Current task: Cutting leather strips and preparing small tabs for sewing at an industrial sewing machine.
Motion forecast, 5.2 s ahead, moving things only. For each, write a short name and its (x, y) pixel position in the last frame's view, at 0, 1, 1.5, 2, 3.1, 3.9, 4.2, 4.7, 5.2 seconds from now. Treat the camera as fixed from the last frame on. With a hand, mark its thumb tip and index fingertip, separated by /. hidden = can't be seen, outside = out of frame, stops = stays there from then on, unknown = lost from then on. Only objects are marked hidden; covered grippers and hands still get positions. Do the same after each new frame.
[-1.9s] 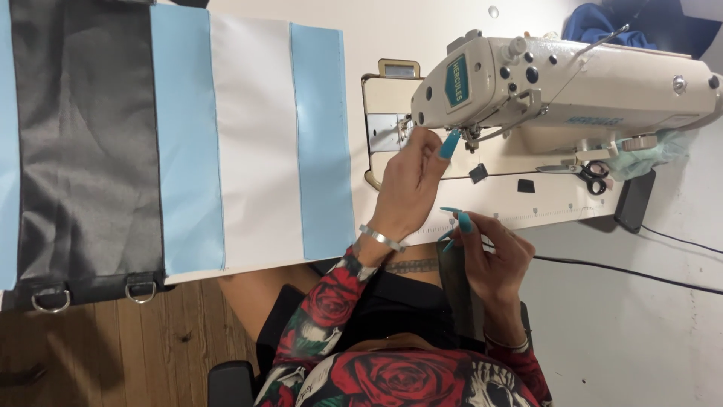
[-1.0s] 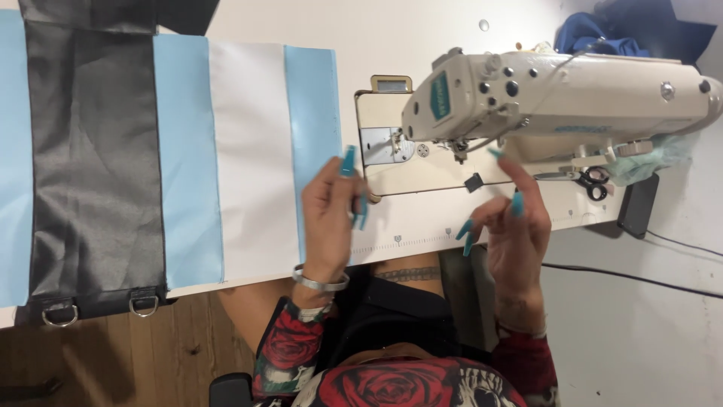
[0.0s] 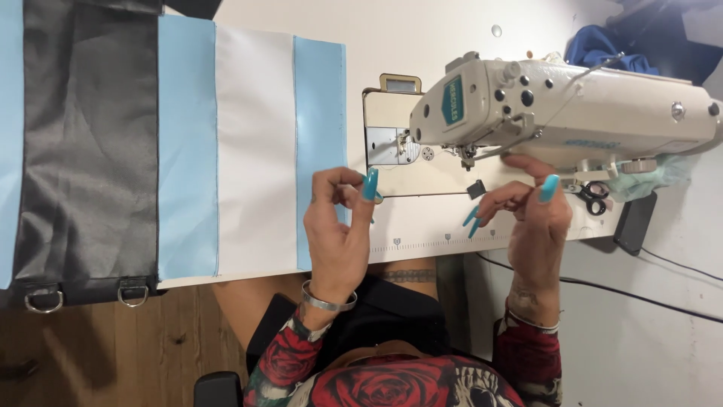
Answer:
thin sewing thread: (382, 164) hidden hidden (454, 220) (508, 198) (516, 191) (514, 194) (492, 239) hidden
left hand: (370, 188)/(360, 181) (474, 201)/(444, 163) (416, 243)/(395, 227) (402, 262)/(383, 249) (464, 230)/(479, 210) (488, 209)/(519, 194) (503, 221)/(506, 225) (473, 300)/(483, 304) (471, 360)/(467, 358)
right hand: (555, 187)/(504, 163) (567, 220)/(513, 211) (561, 226)/(498, 184) (525, 221)/(486, 176) (523, 200)/(513, 195) (543, 195)/(534, 203) (545, 197)/(533, 202) (503, 214)/(489, 209) (497, 302)/(499, 300)

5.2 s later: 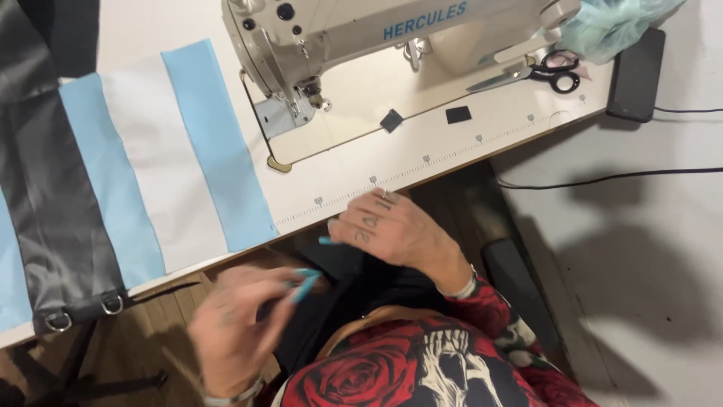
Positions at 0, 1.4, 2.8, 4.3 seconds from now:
black-handled scissors: (534, 72) (528, 77) (439, 205) (470, 111)
thin sewing thread: hidden hidden (371, 123) (257, 180)
left hand: (292, 292)/(290, 291) (398, 250)/(394, 252) (392, 126)/(384, 173) (223, 249)/(278, 236)
right hand: (333, 230)/(337, 228) (564, 92)/(563, 70) (466, 238)/(436, 250) (448, 115)/(446, 98)

